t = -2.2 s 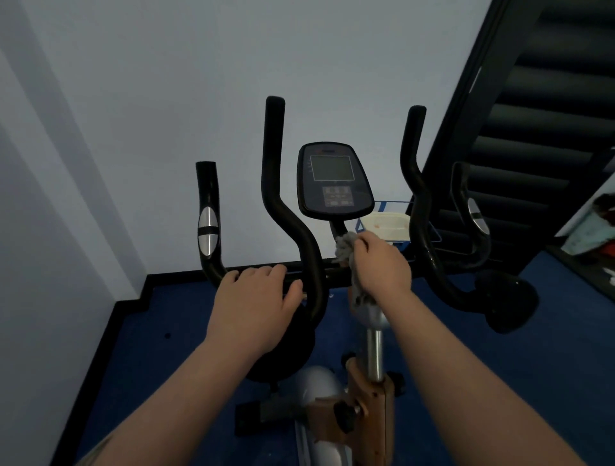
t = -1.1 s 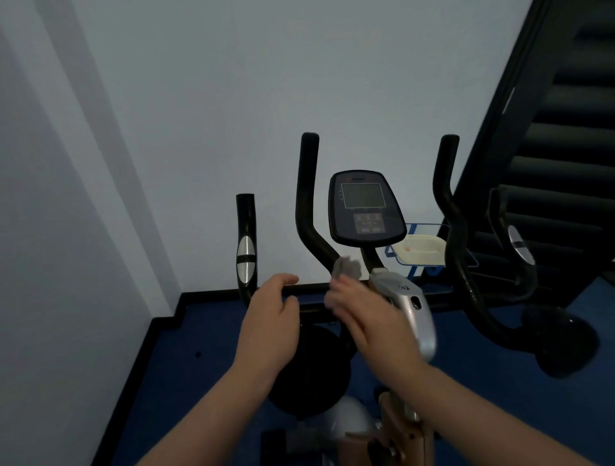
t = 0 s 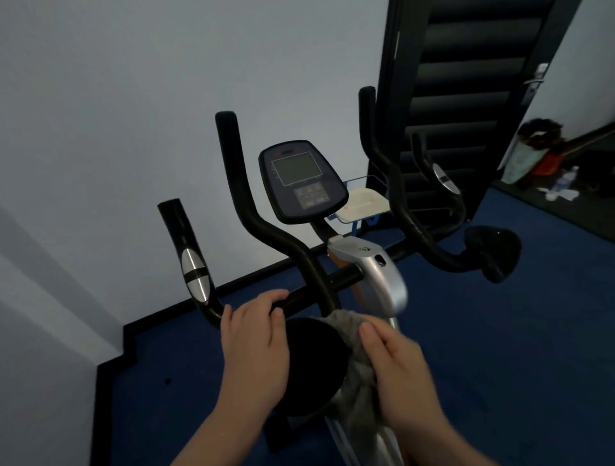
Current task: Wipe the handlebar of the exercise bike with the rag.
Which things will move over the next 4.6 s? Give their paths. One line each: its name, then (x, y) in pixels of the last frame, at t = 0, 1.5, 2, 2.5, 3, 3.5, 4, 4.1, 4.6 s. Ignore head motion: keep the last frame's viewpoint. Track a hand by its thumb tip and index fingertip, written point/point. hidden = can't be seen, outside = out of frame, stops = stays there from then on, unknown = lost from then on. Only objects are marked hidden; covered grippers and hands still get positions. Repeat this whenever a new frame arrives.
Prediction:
grey rag: (357, 373) (325, 288) (356, 372) (363, 327) (309, 288) (314, 272) (380, 344) (372, 365) outside
left hand: (273, 304)/(291, 286) (263, 303)/(280, 295) (259, 303)/(278, 295) (258, 303)/(277, 295) (262, 304)/(278, 295) (260, 305)/(278, 294) (267, 307)/(281, 296) (268, 310)/(283, 299) outside
right hand: (361, 320)/(337, 324) (332, 304)/(319, 298) (338, 312)/(326, 311) (348, 281)/(333, 276) (322, 295)/(307, 288) (331, 274)/(318, 263) (371, 303)/(358, 304) (361, 316)/(346, 318) outside

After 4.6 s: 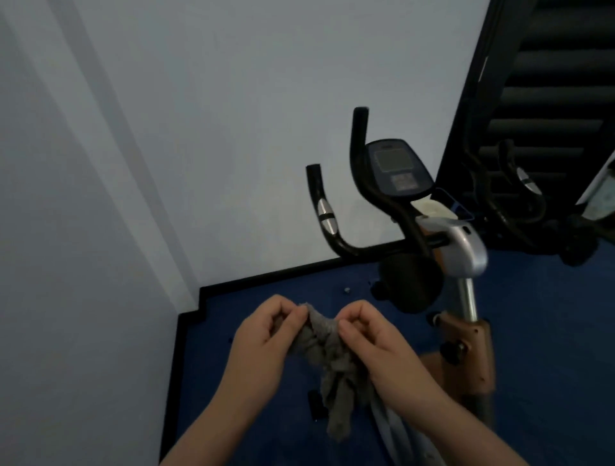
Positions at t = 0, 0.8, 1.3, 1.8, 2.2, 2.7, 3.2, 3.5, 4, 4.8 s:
grey rag: (333, 363) (222, 444) (206, 464) outside outside hidden hidden hidden outside outside
left hand: (306, 309)/(305, 328) (185, 397)/(178, 414) outside outside outside outside unknown
right hand: (335, 322)/(334, 331) (271, 421)/(277, 436) (230, 429)/(221, 437) outside outside unknown

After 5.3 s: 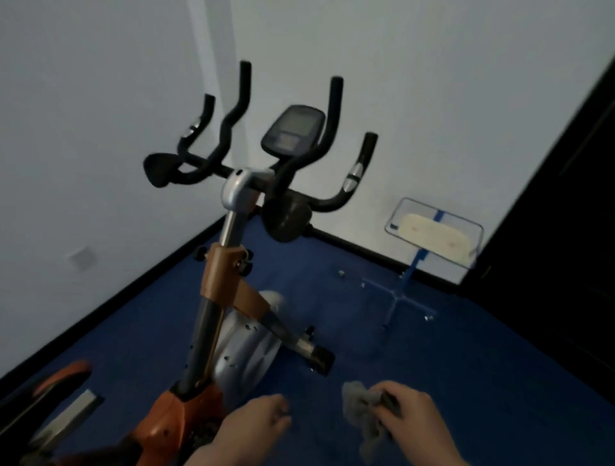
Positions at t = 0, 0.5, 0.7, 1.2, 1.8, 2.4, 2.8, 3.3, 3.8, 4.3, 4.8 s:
grey rag: (363, 413) (324, 281) (313, 205) (286, 204) (293, 201) (303, 214) (305, 215) (297, 208) stops
left hand: (293, 412)/(294, 408) (268, 273)/(275, 267) (252, 202)/(257, 197) (274, 185)/(279, 183) (273, 190)/(279, 191) (272, 193)/(281, 196) (280, 196)/(285, 198) (292, 199)/(294, 196) (282, 196)/(287, 198) stops
right hand: (373, 414)/(369, 411) (335, 270)/(335, 266) (316, 198)/(316, 189) (281, 199)/(293, 180) (297, 191)/(299, 200) (305, 208)/(312, 208) (309, 206)/(314, 207) (299, 195)/(306, 205) (297, 208)/(302, 207) stops

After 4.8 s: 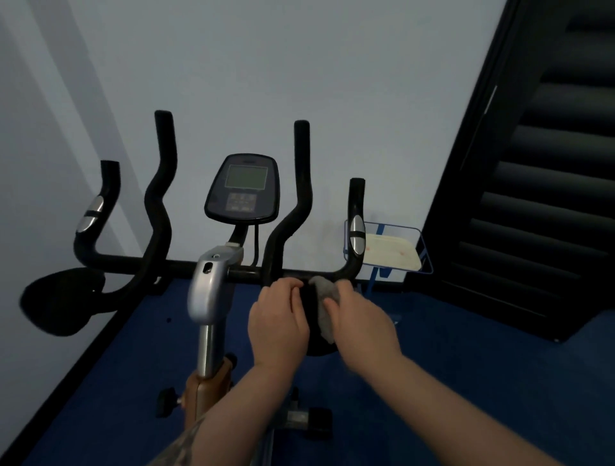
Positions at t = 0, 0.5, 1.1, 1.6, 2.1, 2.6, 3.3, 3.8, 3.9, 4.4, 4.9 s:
grey rag: (325, 306) (319, 305) (311, 303) (311, 300) (317, 300) (280, 303) (299, 323) (339, 323) (339, 329) (342, 334) (302, 289)
left hand: (295, 290)/(301, 288) (289, 288)/(297, 286) (281, 289)/(285, 290) (295, 336)/(300, 338) (297, 337)/(291, 320) (296, 337)/(288, 332) (294, 332)/(282, 337) (290, 331)/(287, 339) (293, 331)/(293, 337) (291, 334)/(291, 336) (292, 332)/(286, 339)
right hand: (324, 295)/(331, 299) (321, 298)/(323, 271) (303, 286)/(307, 290) (310, 299)/(285, 281) (314, 306)/(306, 301) (281, 307)/(276, 309) (274, 318)/(277, 317) (268, 290)/(277, 297) (277, 289)/(280, 293) (296, 283)/(295, 286) (302, 309)/(296, 283)

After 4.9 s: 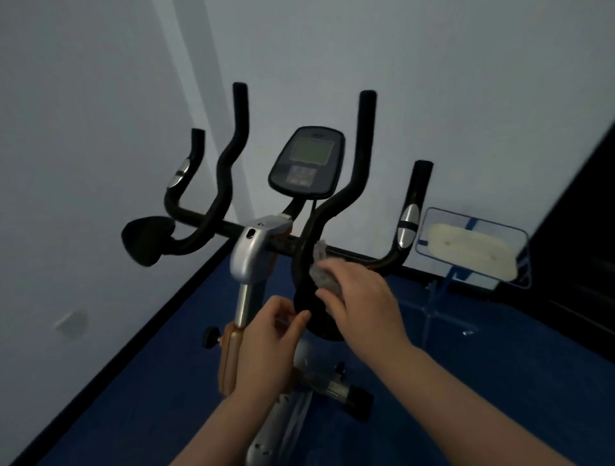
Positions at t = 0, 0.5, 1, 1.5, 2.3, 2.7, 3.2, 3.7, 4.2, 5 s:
grey rag: (324, 272) (335, 288) (338, 299) (329, 296) (350, 297) (338, 294) (334, 314) (327, 303) (329, 307) (344, 328)
left hand: (307, 311)/(299, 316) (311, 282)/(315, 272) (310, 284)/(313, 271) (309, 285)/(313, 269) (303, 285)/(310, 271) (301, 285)/(310, 271) (300, 285)/(307, 271) (297, 297)/(306, 278) (298, 310)/(303, 288) (298, 309)/(304, 291)
right hand: (319, 292)/(319, 264) (337, 286)/(349, 268) (345, 298)/(367, 275) (344, 299)/(351, 268) (310, 332)/(328, 289) (325, 341)/(330, 290) (334, 291)/(337, 263) (312, 271)/(311, 264) (320, 278)/(325, 269) (346, 310)/(362, 297)

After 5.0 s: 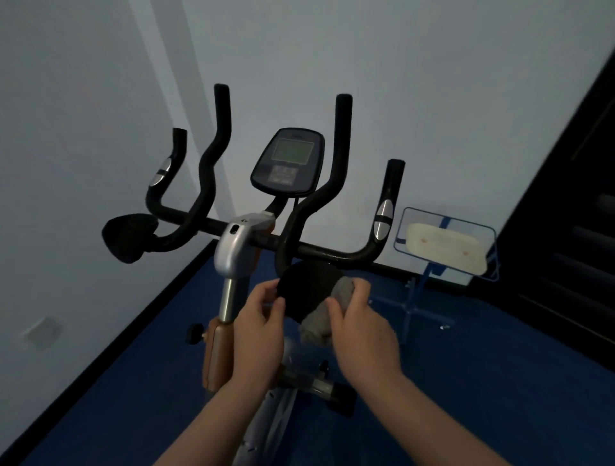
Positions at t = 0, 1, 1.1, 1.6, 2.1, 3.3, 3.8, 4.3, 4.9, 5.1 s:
grey rag: (325, 313) (308, 297) (307, 295) (322, 297) (320, 302) (304, 286) (310, 288) (315, 278) (318, 288) (319, 283)
left hand: (281, 297)/(287, 281) (287, 312)/(287, 305) (288, 310)/(287, 303) (288, 283)/(290, 278) (288, 283)/(297, 277) (273, 274)/(283, 267) (288, 269)/(301, 259) stops
right hand: (326, 296)/(341, 284) (274, 264)/(296, 272) (286, 264)/(300, 264) (321, 280)/(328, 271) (320, 295)/(325, 272) (309, 292)/(307, 281) (319, 252)/(314, 257) (328, 245)/(338, 249) (330, 273)/(343, 280) (336, 258)/(346, 263)

